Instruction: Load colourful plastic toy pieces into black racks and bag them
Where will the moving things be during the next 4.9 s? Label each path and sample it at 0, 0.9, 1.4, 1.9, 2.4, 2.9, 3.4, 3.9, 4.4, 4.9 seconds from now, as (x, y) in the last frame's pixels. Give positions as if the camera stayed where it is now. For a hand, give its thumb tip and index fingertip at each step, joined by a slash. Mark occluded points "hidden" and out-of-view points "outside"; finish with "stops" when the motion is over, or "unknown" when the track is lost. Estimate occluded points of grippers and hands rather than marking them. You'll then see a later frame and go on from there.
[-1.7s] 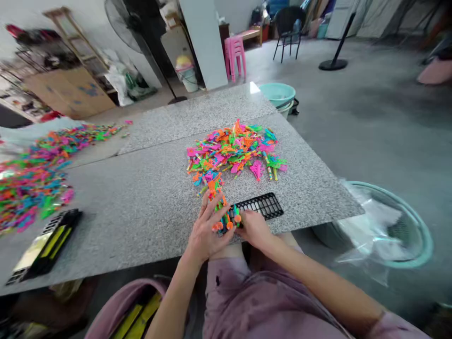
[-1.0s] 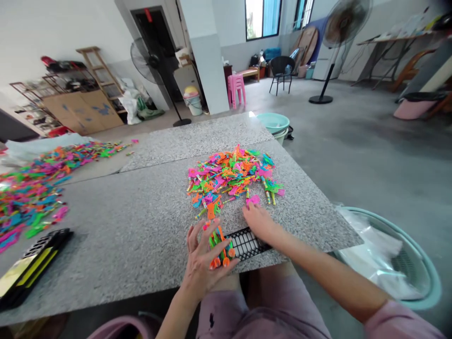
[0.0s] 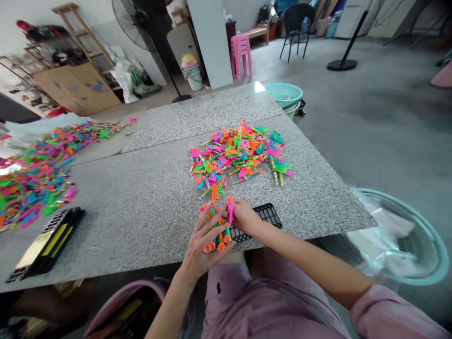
pink plastic toy piece: (244, 195) (224, 219) (223, 218) (223, 220) (223, 217) (223, 216) hidden hidden hidden hidden
blue and orange toy pieces: hidden hidden (265, 177) (253, 229) (249, 226) (246, 224) (229, 232) (224, 230) (224, 230) hidden
small yellow tube: hidden (256, 187) (250, 198) (250, 198) (250, 198) (250, 198) (250, 198) (235, 185) hidden hidden
left hand: (229, 239)/(229, 226) (224, 238)/(226, 229) (227, 236)/(229, 219) (227, 240)/(230, 223) (226, 239)/(228, 222) (228, 240)/(228, 220) (227, 240)/(228, 219) (196, 245)/(196, 207) unknown

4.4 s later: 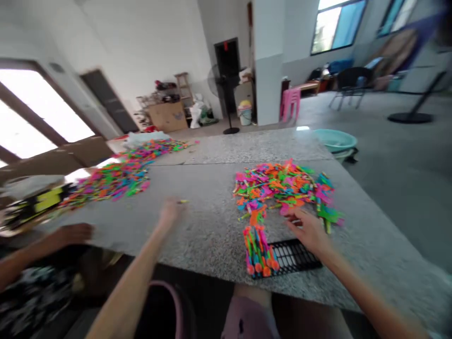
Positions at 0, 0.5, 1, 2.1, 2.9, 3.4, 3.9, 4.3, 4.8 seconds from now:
black plastic grid rack: (284, 257) (283, 256) (287, 260) (289, 261) (282, 246) (281, 247) (280, 246) (279, 251) (275, 252)
pink and orange toy pieces: hidden hidden (298, 222) (271, 237) hidden hidden hidden hidden hidden
green and blue toy pieces: hidden hidden (335, 215) (335, 215) (338, 222) (289, 246) (279, 247) stops
pink and green toy pieces: hidden hidden hidden hidden hidden (340, 220) (340, 220) (343, 224) (305, 226)
right hand: (288, 222)/(285, 220) (278, 210)/(273, 209) (305, 234)/(306, 231) (268, 241)/(267, 241) (328, 238)/(331, 236) (277, 262)/(280, 249) (285, 255)/(282, 243) (336, 238)/(340, 236) (284, 234)/(287, 232)

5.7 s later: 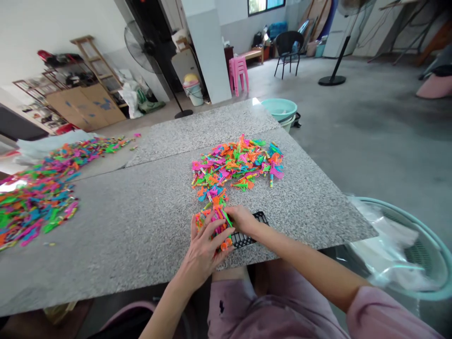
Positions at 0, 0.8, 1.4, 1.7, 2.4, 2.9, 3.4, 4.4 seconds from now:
blue and pink toy pieces: (275, 170) (254, 204) (236, 234) (233, 237) hidden hidden hidden hidden
orange and green toy pieces: hidden hidden hidden hidden (265, 197) (230, 216) (224, 211) hidden

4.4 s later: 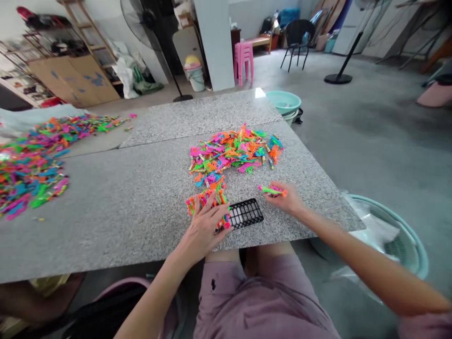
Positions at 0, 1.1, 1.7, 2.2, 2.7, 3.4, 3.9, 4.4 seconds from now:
black plastic grid rack: (230, 217) (228, 212) (230, 215) (230, 211) (230, 213) (217, 225) (221, 219) (223, 217)
green, pink and orange toy pieces: (273, 191) (234, 217) hidden hidden hidden hidden hidden hidden
pink and green toy pieces: hidden hidden (279, 186) (236, 222) hidden hidden hidden hidden
left hand: (230, 228)/(231, 214) (225, 224)/(232, 211) (228, 226)/(232, 216) (228, 225)/(233, 212) (227, 221)/(233, 210) (186, 207)/(192, 200) (207, 212)/(212, 214) unknown
right hand: (266, 196)/(266, 196) (236, 228)/(232, 226) (257, 196)/(258, 198) (236, 228)/(232, 227) (269, 163)/(269, 159) (216, 197)/(213, 194) (257, 194)/(255, 194) (326, 158)/(329, 147)

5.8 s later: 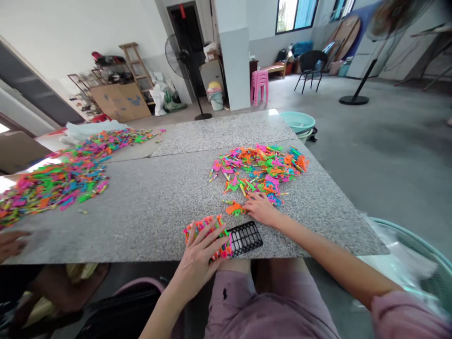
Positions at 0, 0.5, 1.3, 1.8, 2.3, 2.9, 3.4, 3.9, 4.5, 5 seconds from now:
black plastic grid rack: (229, 243) (227, 243) (228, 230) (227, 232) (225, 231) (225, 228) (230, 224) (232, 230) stops
orange and green toy pieces: (234, 208) (234, 208) (241, 182) (253, 206) (231, 207) (235, 203) (236, 193) hidden hidden hidden
blue and orange toy pieces: hidden hidden hidden hidden (257, 203) (257, 203) (256, 205) (256, 207) (245, 229) (232, 233)
left hand: (224, 254)/(230, 240) (222, 254)/(229, 239) (223, 240)/(233, 227) (231, 240)/(234, 226) (230, 238)/(234, 226) (230, 240)/(234, 229) (231, 235)/(237, 226) (233, 238)/(238, 229) (233, 238)/(238, 229) (237, 237)/(237, 227)
right hand: (246, 212)/(242, 210) (230, 195)/(224, 196) (241, 203)/(241, 202) (243, 223)/(242, 220) (229, 222)/(226, 221) (228, 226)/(225, 219) (248, 214)/(242, 203) (272, 212)/(267, 208) (239, 240)/(240, 239) (255, 214)/(248, 205)

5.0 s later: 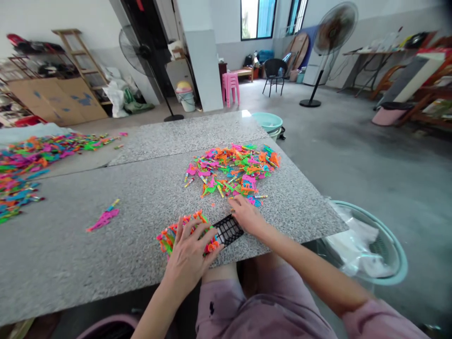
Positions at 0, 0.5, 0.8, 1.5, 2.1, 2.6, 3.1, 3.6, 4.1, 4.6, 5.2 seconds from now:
blue and pink toy pieces: hidden (253, 199) (223, 227) (212, 227) hidden hidden hidden hidden hidden hidden hidden
blue and pink toy pieces: hidden hidden (250, 199) (250, 199) (257, 214) (228, 238) (210, 236) (214, 232) hidden hidden hidden
green and orange toy pieces: hidden hidden hidden hidden hidden hidden hidden (244, 213) (227, 227) (210, 224) hidden
right hand: (237, 218)/(228, 209) (262, 205)/(254, 199) (218, 229)/(215, 227) (240, 231)/(235, 219) (262, 224)/(267, 221) (223, 248)/(224, 245) (229, 217)/(222, 211) (255, 221)/(259, 217) (218, 231)/(216, 227) (213, 227)/(204, 227) (249, 212)/(249, 211)

